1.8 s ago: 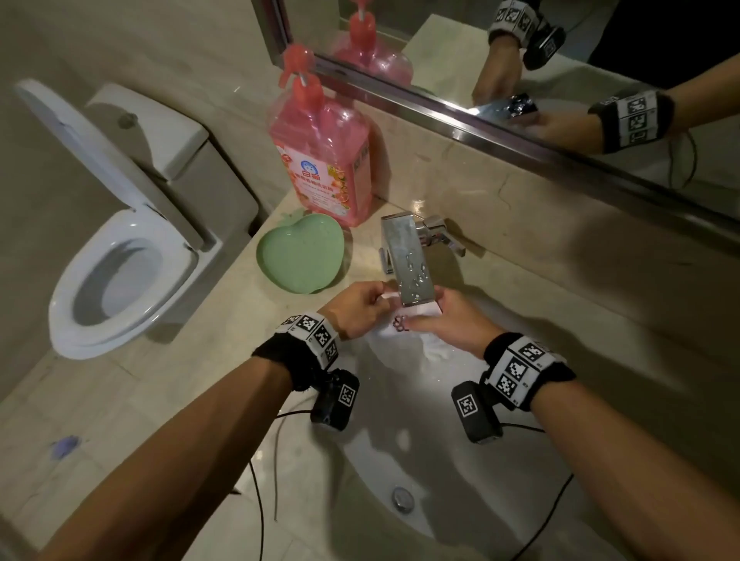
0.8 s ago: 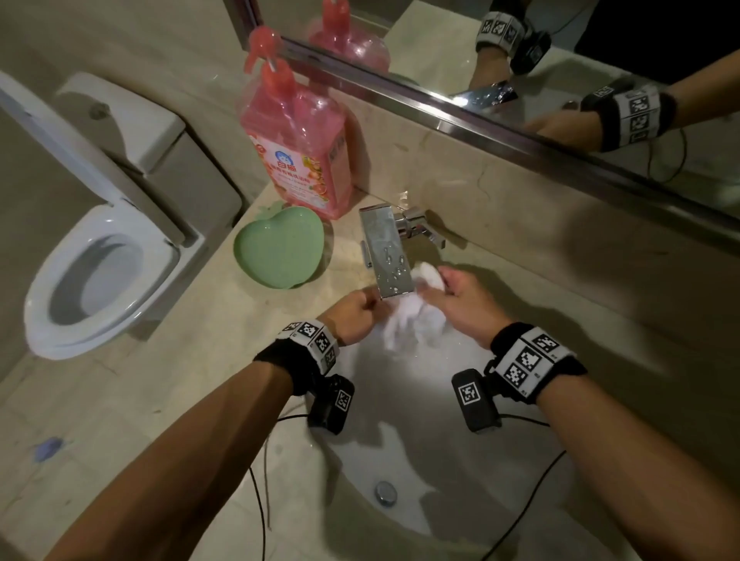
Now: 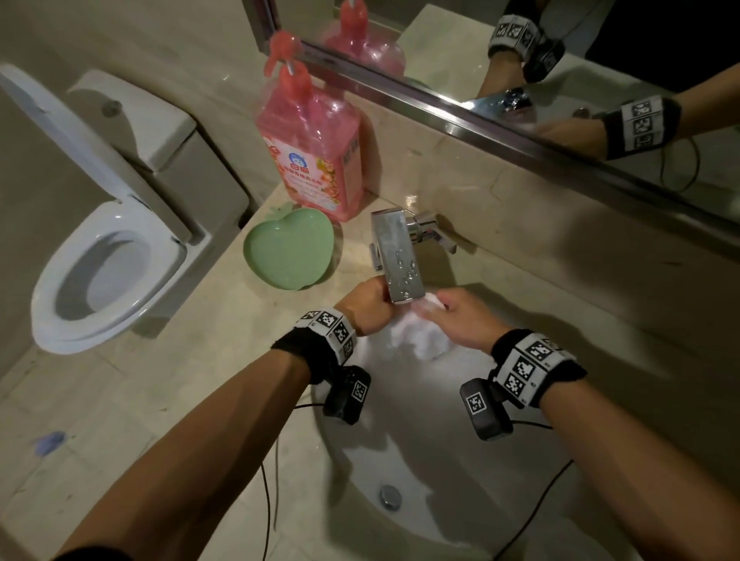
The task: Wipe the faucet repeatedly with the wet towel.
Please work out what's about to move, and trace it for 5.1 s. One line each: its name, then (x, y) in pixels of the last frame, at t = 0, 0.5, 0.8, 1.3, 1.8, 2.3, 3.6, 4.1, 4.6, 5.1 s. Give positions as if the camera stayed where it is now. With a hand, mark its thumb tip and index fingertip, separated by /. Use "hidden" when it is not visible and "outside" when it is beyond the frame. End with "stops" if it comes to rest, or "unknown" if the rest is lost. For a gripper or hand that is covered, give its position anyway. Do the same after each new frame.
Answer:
small white towel: (416, 331) (403, 327) (401, 321) (420, 321) (395, 328) (428, 320) (432, 318) (398, 337) (432, 311) (405, 324)
left hand: (410, 301)/(419, 289) (392, 297)/(402, 288) (378, 303)/(389, 297) (398, 308)/(401, 308) (379, 309)/(377, 299) (423, 294)/(424, 286) (424, 300)/(424, 290) (384, 287)/(376, 297) (418, 307)/(420, 296) (389, 298)/(392, 300)
right hand: (411, 301)/(417, 316) (395, 318)/(399, 316) (410, 304)/(405, 294) (433, 295)/(426, 295) (391, 304)/(388, 303) (418, 311)/(420, 311) (429, 296)/(420, 289) (371, 310)/(365, 295) (437, 269)/(429, 285) (395, 315)/(402, 321)

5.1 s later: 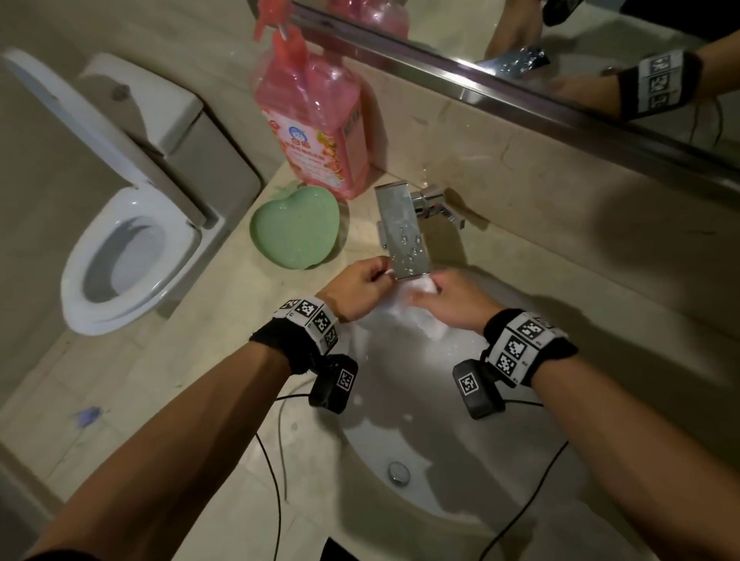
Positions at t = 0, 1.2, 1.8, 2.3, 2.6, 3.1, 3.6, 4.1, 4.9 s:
small white towel: (414, 303) (405, 304) (433, 300) (432, 295) (416, 296) (440, 292) (438, 297) (410, 303) (407, 307)
left hand: (397, 277)/(401, 279) (382, 272)/(388, 274) (413, 281)/(426, 274) (406, 289)/(420, 282) (401, 279)/(407, 277) (401, 289)/(408, 288) (410, 282)/(416, 289) (364, 271)/(360, 287) (406, 292)/(415, 300)
right hand: (404, 294)/(412, 301) (405, 290)/(403, 274) (443, 266)/(429, 267) (427, 260)/(420, 271) (397, 307)/(398, 280) (443, 263)/(435, 259) (426, 282)/(429, 275) (442, 284)/(447, 283) (415, 306)/(403, 286)

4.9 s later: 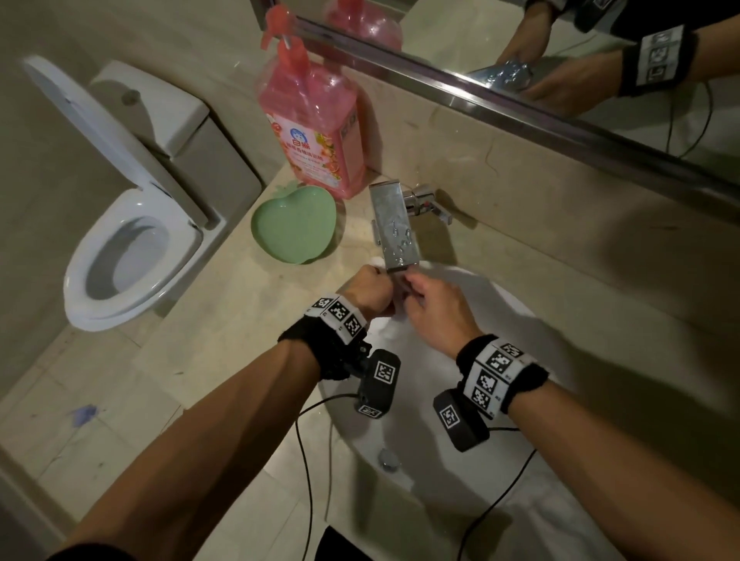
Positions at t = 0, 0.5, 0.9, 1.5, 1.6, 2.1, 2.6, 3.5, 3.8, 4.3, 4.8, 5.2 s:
small white towel: (397, 298) (396, 324) (408, 312) (410, 300) (407, 297) (426, 294) (403, 295) (417, 288) (428, 290) (411, 295) (377, 298) (423, 288)
left hand: (396, 284)/(405, 292) (407, 287)/(417, 286) (379, 299)/(391, 285) (386, 257)/(390, 269) (380, 257)/(385, 268) (396, 273)/(411, 268) (376, 255)/(383, 265) (400, 302)/(405, 281) (415, 275)/(409, 265) (384, 300)/(378, 283) (350, 294)/(353, 280) (396, 268)/(402, 271)
right hand: (404, 297)/(394, 279) (412, 302)/(401, 278) (427, 296)/(400, 293) (461, 278)/(458, 291) (459, 273)/(451, 279) (465, 269)/(457, 276) (439, 263)/(433, 256) (403, 285)/(405, 270) (441, 297)/(438, 282) (430, 281)/(441, 272) (389, 289)/(392, 277) (438, 249)/(446, 255)

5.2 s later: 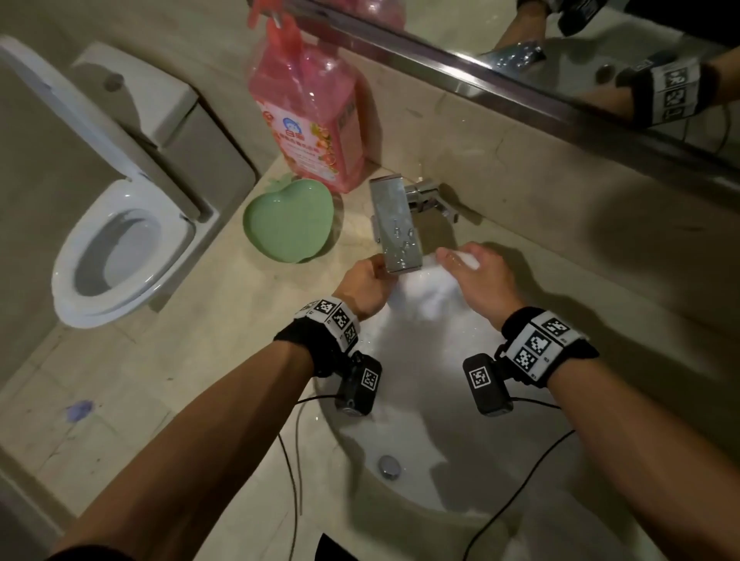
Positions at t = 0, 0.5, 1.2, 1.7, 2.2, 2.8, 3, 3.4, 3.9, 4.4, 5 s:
small white towel: (423, 289) (416, 294) (402, 287) (432, 295) (395, 288) (408, 287) (429, 286) (418, 294) (369, 288) (421, 296) (423, 294)
left hand: (395, 268)/(402, 271) (381, 268)/(389, 271) (378, 273)/(366, 272) (419, 307)/(422, 274) (363, 275)/(364, 265) (387, 264)/(393, 272) (418, 261)/(417, 265) (396, 270)/(404, 271) (371, 299)/(365, 289) (407, 280)/(412, 272) (389, 291)/(391, 281)
right hand: (440, 249)/(448, 254) (432, 286)/(430, 273) (417, 263)/(421, 249) (444, 299)/(448, 277) (397, 305)/(402, 275) (422, 266)/(432, 285) (447, 260)/(440, 274) (436, 277)/(434, 283) (378, 269)/(376, 271) (423, 309)/(435, 303) (412, 305)/(426, 281)

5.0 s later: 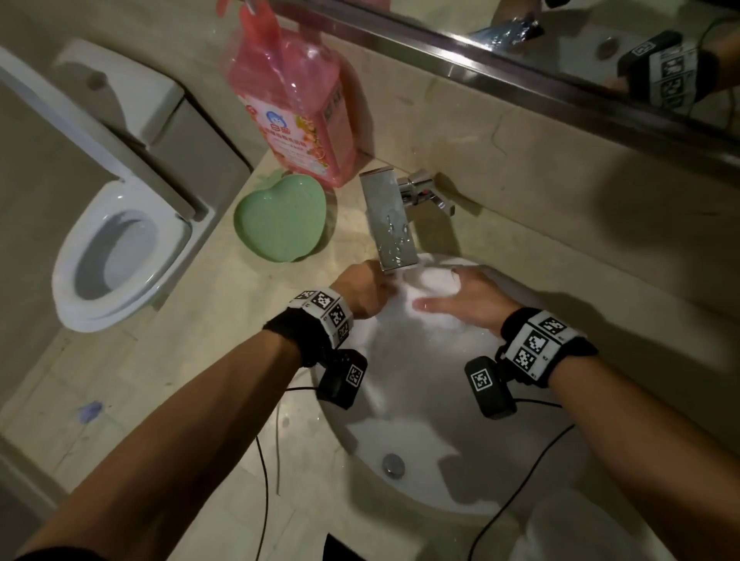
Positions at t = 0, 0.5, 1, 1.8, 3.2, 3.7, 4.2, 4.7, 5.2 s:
small white towel: (425, 289) (393, 283) (441, 279) (382, 274) (421, 288) (413, 287) (417, 281) (394, 284) (411, 301)
left hand: (390, 287)/(392, 277) (370, 293)/(368, 272) (419, 277)/(409, 256) (354, 274)/(338, 267) (404, 285)/(413, 269) (401, 289)/(397, 286) (428, 283)/(412, 286) (388, 307)/(381, 270) (422, 316)/(413, 268)
right hand: (414, 302)/(428, 275) (398, 289)/(412, 266) (449, 293)/(454, 266) (396, 283)/(405, 257) (425, 301)/(439, 280) (407, 307)/(415, 295) (412, 294)/(417, 271) (393, 291)/(385, 264) (417, 298)/(411, 275)

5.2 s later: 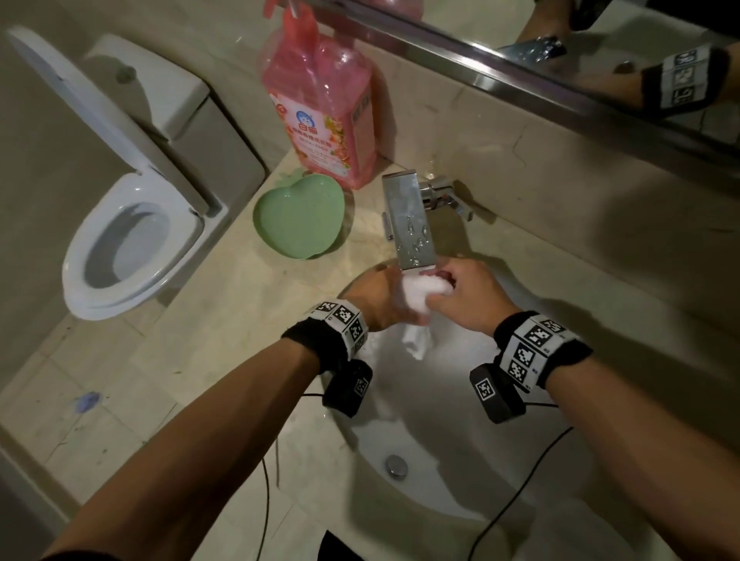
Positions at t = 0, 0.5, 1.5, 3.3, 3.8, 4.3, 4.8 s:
small white towel: (421, 303) (435, 286) (407, 303) (428, 292) (418, 289) (393, 303) (418, 299)
left hand: (432, 318)/(423, 271) (406, 272)/(408, 249) (404, 322)/(400, 283) (426, 310)/(419, 303) (427, 296)/(415, 289) (382, 275)/(386, 292) (398, 270)/(397, 268)
right hand: (426, 301)/(421, 278) (448, 268)/(448, 262) (415, 285)/(403, 273) (419, 314)/(430, 305) (406, 305)/(414, 286) (405, 293)/(404, 283) (438, 309)/(437, 292)

